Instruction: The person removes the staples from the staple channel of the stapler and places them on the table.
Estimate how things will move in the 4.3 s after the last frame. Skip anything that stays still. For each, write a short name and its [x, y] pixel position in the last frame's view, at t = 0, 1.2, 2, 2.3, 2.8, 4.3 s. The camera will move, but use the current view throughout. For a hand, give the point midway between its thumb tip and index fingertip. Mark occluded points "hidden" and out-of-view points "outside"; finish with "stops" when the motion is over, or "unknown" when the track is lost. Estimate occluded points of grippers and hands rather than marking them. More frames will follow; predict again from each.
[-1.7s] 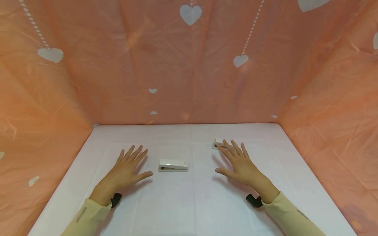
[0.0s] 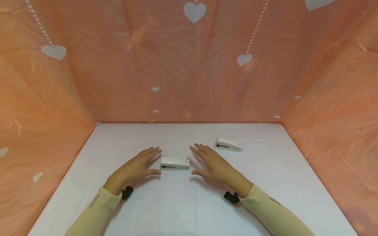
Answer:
right hand: [189, 160] [174, 162] [166, 164] [164, 165] [165, 165] [174, 155]

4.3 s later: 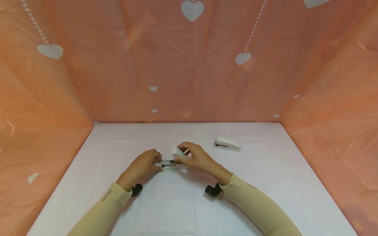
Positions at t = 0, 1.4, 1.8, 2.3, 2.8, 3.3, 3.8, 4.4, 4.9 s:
white stapler: [175, 163] [184, 163] [185, 163] [186, 163] [186, 163] [182, 164] [182, 162] stops
right hand: [173, 155] [199, 157] [202, 160] [203, 162] [196, 158] [181, 158] [172, 162] [169, 166] [168, 167]

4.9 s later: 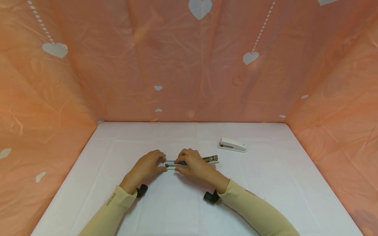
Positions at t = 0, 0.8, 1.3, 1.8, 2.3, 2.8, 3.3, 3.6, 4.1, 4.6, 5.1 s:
silver strip of staples: [170, 162] [170, 162] [170, 162] [170, 162] [170, 161] [172, 161] [174, 162] [175, 165] [178, 171] [178, 175] [179, 177]
right hand: [172, 167] [173, 165] [171, 164] [170, 164] [169, 161] [171, 161] [175, 163] [176, 166] [178, 171] [178, 175] [178, 177]

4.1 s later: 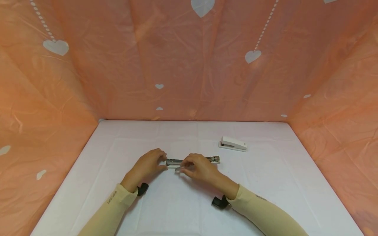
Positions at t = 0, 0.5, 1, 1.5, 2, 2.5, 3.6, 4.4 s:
white stapler: [182, 163] [183, 162] [183, 162] [184, 162] [184, 163] [186, 162] [202, 163] [202, 163]
silver strip of staples: [178, 170] [179, 174] [180, 176] [180, 177] [181, 178] stops
left hand: [164, 165] [164, 165] [164, 165] [164, 165] [164, 165] [165, 165] [183, 144] [202, 141]
right hand: [178, 170] [179, 174] [179, 176] [181, 178] [182, 179] [184, 178] [214, 151] [227, 143]

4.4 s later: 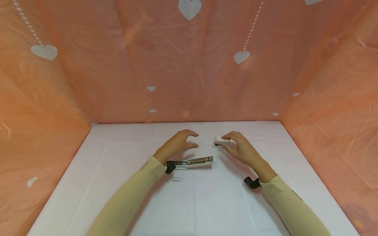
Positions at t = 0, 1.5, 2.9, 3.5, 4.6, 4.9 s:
left hand: [196, 142] [209, 142] [211, 144] stops
right hand: [220, 143] [218, 141] [218, 142] [218, 142] [226, 136] [229, 135]

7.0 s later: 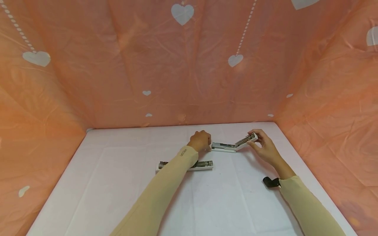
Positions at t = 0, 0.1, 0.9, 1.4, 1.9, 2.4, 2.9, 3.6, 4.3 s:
right hand: [246, 138] [247, 139] [249, 145] [246, 142] [234, 143] [225, 146] [221, 148] [220, 148] [219, 146]

